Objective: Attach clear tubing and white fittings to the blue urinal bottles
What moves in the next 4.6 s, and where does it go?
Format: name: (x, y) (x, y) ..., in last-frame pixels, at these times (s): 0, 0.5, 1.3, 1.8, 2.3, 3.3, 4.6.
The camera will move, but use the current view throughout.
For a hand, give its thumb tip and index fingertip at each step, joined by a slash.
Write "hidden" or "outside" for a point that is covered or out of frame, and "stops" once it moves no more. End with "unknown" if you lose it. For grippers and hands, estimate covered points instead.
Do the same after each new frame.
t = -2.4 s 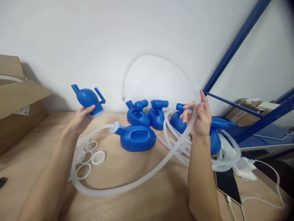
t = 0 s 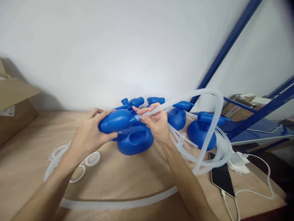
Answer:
blue funnel attachment: (116, 121) (116, 120) (117, 129) (123, 125) (121, 123) (123, 123) (112, 118)
clear tube with cap: (152, 200) (152, 202) (151, 206) (151, 207) (153, 209) (155, 210) outside
left hand: (118, 130)/(117, 111) (120, 130)/(113, 107) (118, 139)/(112, 125) (122, 123)/(117, 124) (116, 122)/(113, 120) (121, 127)/(115, 121) (109, 117)/(103, 114)
right hand: (142, 115)/(150, 110) (146, 113)/(154, 106) (145, 116)/(144, 108) (145, 112)/(143, 101) (148, 113)/(144, 100) (146, 114)/(142, 118) (141, 135)/(139, 128)

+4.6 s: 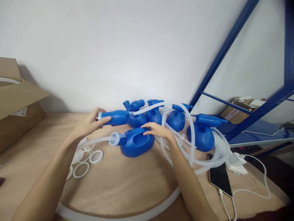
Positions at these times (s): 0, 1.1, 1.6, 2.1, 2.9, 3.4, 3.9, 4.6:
blue urinal bottle: (136, 143) (132, 155) (95, 71) (88, 115) (95, 116) stops
blue funnel attachment: (116, 117) (132, 132) (105, 32) (92, 99) (95, 100) stops
clear tube with cap: (154, 212) (150, 210) outside (66, 175) (66, 206) stops
blue urinal bottle: (136, 120) (136, 120) (136, 120) (136, 120) (136, 120) (134, 121) (132, 127) (130, 137)
blue funnel attachment: (137, 104) (137, 104) (137, 104) (137, 104) (137, 104) (137, 107) (136, 111) (134, 119)
small white ring: hidden hidden hidden hidden hidden hidden (71, 130) (110, 126)
left hand: (112, 117)/(107, 115) (122, 126)/(124, 111) unknown
right hand: (141, 134)/(139, 129) (140, 135)/(138, 136) (103, 52)/(106, 54) (92, 103)/(93, 105) (103, 125)/(105, 124) (135, 120)/(139, 112) unknown

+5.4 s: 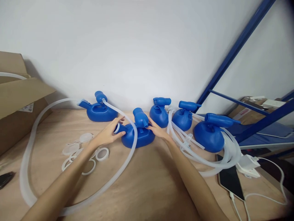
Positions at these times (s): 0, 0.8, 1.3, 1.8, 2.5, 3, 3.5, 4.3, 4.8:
blue urinal bottle: (138, 136) (134, 136) (134, 136) (132, 139) (135, 138) stops
blue funnel attachment: (141, 118) (139, 117) (138, 117) (137, 117) (138, 129) (161, 108) (166, 106) (146, 120) (151, 119)
small white ring: (117, 128) (110, 132) stops
white ring fitting: (96, 142) (96, 142) (105, 133) (106, 133) (120, 117) (119, 167) (122, 154) (128, 123) (134, 118)
left hand: (125, 130)/(125, 117) (97, 146)/(98, 141) (105, 140)/(104, 137) (107, 137)/(108, 135) (118, 123)/(119, 109) (120, 118)/(120, 120) (115, 160)/(121, 160) (128, 131)/(126, 132) (135, 128)/(133, 117)
right hand: (145, 126)/(142, 116) (144, 122)/(142, 110) (142, 119)/(140, 109) (137, 121)/(140, 110) (154, 113)/(140, 115) (174, 103)/(166, 106) (185, 97)/(167, 100) (161, 106)/(150, 108) (169, 107)/(156, 109)

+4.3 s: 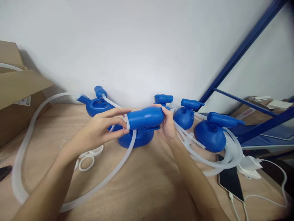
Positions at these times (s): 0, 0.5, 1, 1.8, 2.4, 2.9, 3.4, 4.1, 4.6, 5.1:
blue funnel attachment: (146, 118) (151, 117) (146, 117) (140, 120) (143, 118) stops
clear tube with cap: hidden hidden hidden hidden hidden hidden (196, 141) (226, 125) (198, 134) (220, 160)
white ring fitting: (126, 122) (132, 116) (129, 119) (138, 129) (144, 129) stops
left hand: (127, 130)/(124, 131) (134, 127)/(132, 115) (133, 130)/(134, 106) (141, 131)/(143, 122) (137, 135)/(138, 113) (134, 132)/(125, 128) unknown
right hand: (162, 104)/(151, 106) (171, 105)/(157, 106) (161, 103)/(150, 107) (142, 126)/(140, 126) unknown

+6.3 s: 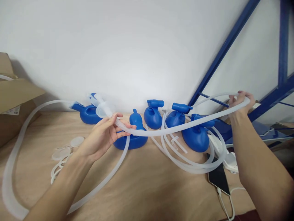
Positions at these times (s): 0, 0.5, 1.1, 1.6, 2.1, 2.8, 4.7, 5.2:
clear tube with cap: (202, 120) (214, 112) (158, 177) (117, 176) (119, 186) (113, 174) (159, 150) (111, 106)
left hand: (118, 112)/(124, 116) (105, 105)/(110, 105) (80, 126)/(80, 126) (82, 120)/(85, 118) (111, 119)/(108, 117) (117, 129)/(119, 120) (132, 179)/(147, 148) unknown

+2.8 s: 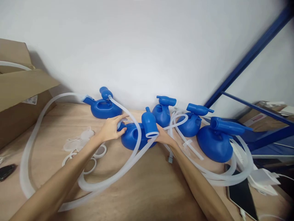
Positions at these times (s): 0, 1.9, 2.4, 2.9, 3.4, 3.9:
clear tube with cap: (120, 174) (178, 161) (123, 103) (75, 52) (76, 110) (116, 102)
left hand: (126, 127)/(129, 116) (144, 193)/(162, 156) unknown
right hand: (147, 141)/(146, 123) (194, 115)/(195, 108) (190, 114)/(212, 108) (160, 136)/(161, 120) (132, 189)/(122, 163) (128, 194)/(116, 195)

